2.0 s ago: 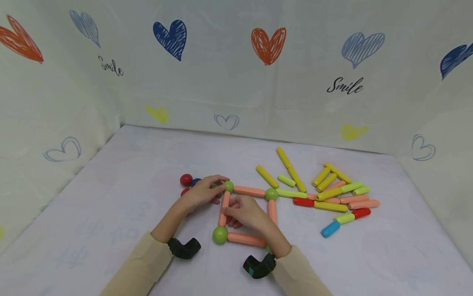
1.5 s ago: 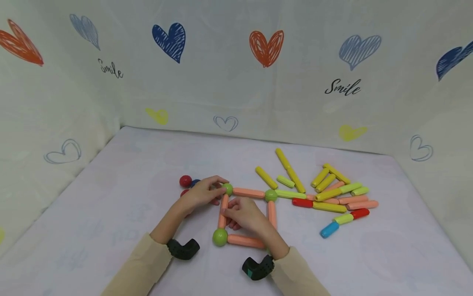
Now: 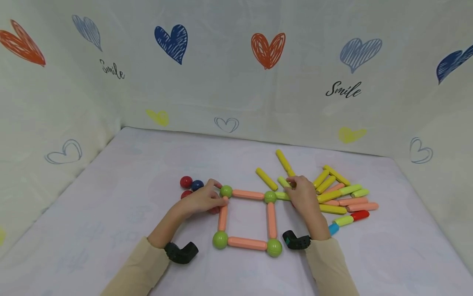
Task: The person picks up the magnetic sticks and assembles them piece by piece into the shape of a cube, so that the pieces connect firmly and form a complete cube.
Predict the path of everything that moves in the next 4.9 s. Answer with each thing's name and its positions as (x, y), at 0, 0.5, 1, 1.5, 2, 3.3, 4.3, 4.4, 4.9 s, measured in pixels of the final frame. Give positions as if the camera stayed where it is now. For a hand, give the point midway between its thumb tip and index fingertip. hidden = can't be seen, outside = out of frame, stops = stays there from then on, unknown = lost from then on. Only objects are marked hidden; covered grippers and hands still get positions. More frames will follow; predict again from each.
short light green magnetic stick: (285, 183) (289, 181) (260, 187) (237, 201) stops
long pink magnetic stick: (363, 206) (363, 206) (363, 206) (363, 206) (363, 206) hidden (365, 211) (365, 211) (352, 199)
right hand: (286, 185) (289, 185) (260, 193) (236, 208) (236, 206) (324, 198) (369, 213) (369, 213) (351, 201)

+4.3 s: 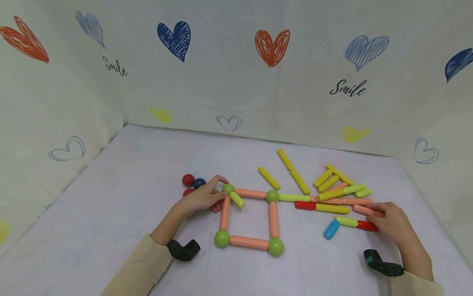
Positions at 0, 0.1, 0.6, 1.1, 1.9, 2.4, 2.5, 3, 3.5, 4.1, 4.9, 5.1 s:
long pink magnetic stick: (368, 211) (368, 211) (355, 199) (310, 199) (253, 220) stops
long light green magnetic stick: (294, 197) (294, 197) (294, 197) (294, 197) (294, 197) (294, 197) (294, 197) (294, 197) (294, 197) (294, 197) (304, 204) (311, 194)
left hand: (226, 192) (225, 192) (225, 191) (226, 192) (227, 191) (227, 192) (227, 192) (227, 193) (227, 193) (220, 224) stops
right hand: (372, 213) (372, 214) (354, 201) (309, 204) (252, 225) (251, 224) (251, 224) (252, 225) (253, 226) (256, 221) (303, 207) (309, 200)

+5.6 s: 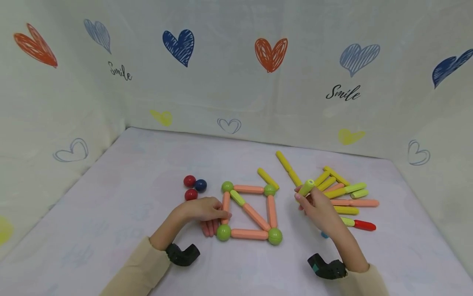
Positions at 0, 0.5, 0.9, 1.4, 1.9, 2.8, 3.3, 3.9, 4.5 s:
long light green magnetic stick: (306, 188) (256, 206) (228, 218) (223, 219) (223, 219) (224, 219) (223, 219) (223, 221) (224, 223)
red magnetic ball: hidden (187, 208) (187, 208) (187, 208) (187, 208) (188, 210) (211, 197) (223, 206) (225, 209)
left hand: (223, 223) (222, 222) (217, 227) (215, 227) (188, 206) (188, 216) (207, 199) (220, 208) (221, 211)
right hand: (295, 195) (245, 217) (220, 229) (217, 232) stops

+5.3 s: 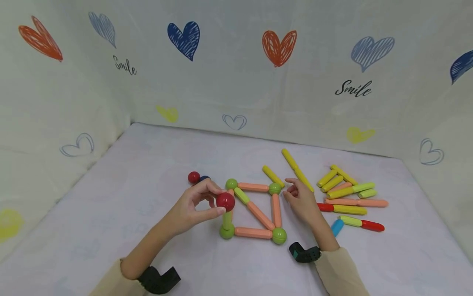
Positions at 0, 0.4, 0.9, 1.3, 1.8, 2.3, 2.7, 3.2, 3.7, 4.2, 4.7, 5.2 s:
long yellow magnetic stick: (273, 177) (272, 176) (273, 176) (276, 178) (282, 186) (269, 192) (262, 201) stops
red magnetic ball: (196, 191) (196, 191) (196, 191) (196, 191) (196, 191) (196, 191) (196, 191) (196, 191) (196, 191) (196, 191) (196, 191) (221, 191)
left hand: (221, 205) (220, 205) (221, 204) (221, 203) (221, 203) (222, 203) (224, 203) (245, 206) (247, 204) (194, 190) (194, 196) (219, 195)
right hand: (284, 188) (281, 187) (279, 185) (278, 188) (287, 191) (273, 199) (265, 208) (268, 208) (267, 211) (270, 208) stops

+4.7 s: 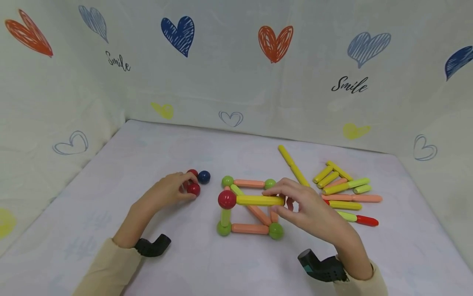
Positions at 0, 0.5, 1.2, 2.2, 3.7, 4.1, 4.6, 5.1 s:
red magnetic ball: (193, 189) (217, 189) (249, 193) (241, 255) (270, 253) (299, 200) (293, 205) (292, 203)
left hand: (191, 193) (216, 193) (246, 197) (239, 257) (241, 201) stops
right hand: (267, 205) (267, 205) (267, 204) (266, 205) (264, 258) (290, 204) (291, 206) (332, 202)

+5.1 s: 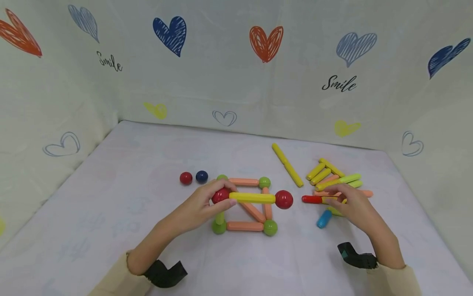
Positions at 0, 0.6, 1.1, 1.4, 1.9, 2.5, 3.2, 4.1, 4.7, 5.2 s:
magnetic frame of pink sticks and green balls: (244, 205) (244, 205) (244, 205) (244, 205) (244, 205) (244, 205) (244, 205) (246, 201) (252, 192) (252, 192)
long pink magnetic stick: (252, 210) (252, 210) (252, 210) (252, 210) (252, 210) (252, 210) (252, 210) (255, 210) (258, 195) (258, 196)
long light green magnetic stick: (220, 218) (220, 218) (220, 218) (220, 218) (220, 218) (220, 218) (219, 220) (221, 214) (231, 194) (230, 196)
red magnetic ball: (220, 197) (220, 197) (220, 197) (220, 196) (220, 197) (220, 196) (219, 199) (221, 198) (231, 174) (230, 177)
long yellow magnetic stick: (253, 197) (253, 198) (252, 198) (252, 197) (252, 197) (251, 197) (251, 201) (253, 200) (260, 176) (259, 175)
red magnetic ball: (284, 199) (284, 199) (283, 199) (283, 199) (283, 199) (282, 199) (283, 202) (285, 201) (288, 180) (286, 174)
long yellow magnetic stick: (335, 200) (333, 201) (335, 203) (333, 204) (301, 199) (276, 213) (275, 217) (277, 214) (281, 197) (281, 195)
left hand: (235, 200) (234, 200) (234, 200) (234, 199) (234, 199) (233, 199) (232, 203) (221, 227) (229, 212) (227, 211)
right hand: (324, 198) (320, 203) (324, 204) (326, 207) (304, 194) (277, 209) (274, 214) (266, 226) (275, 211) (302, 205)

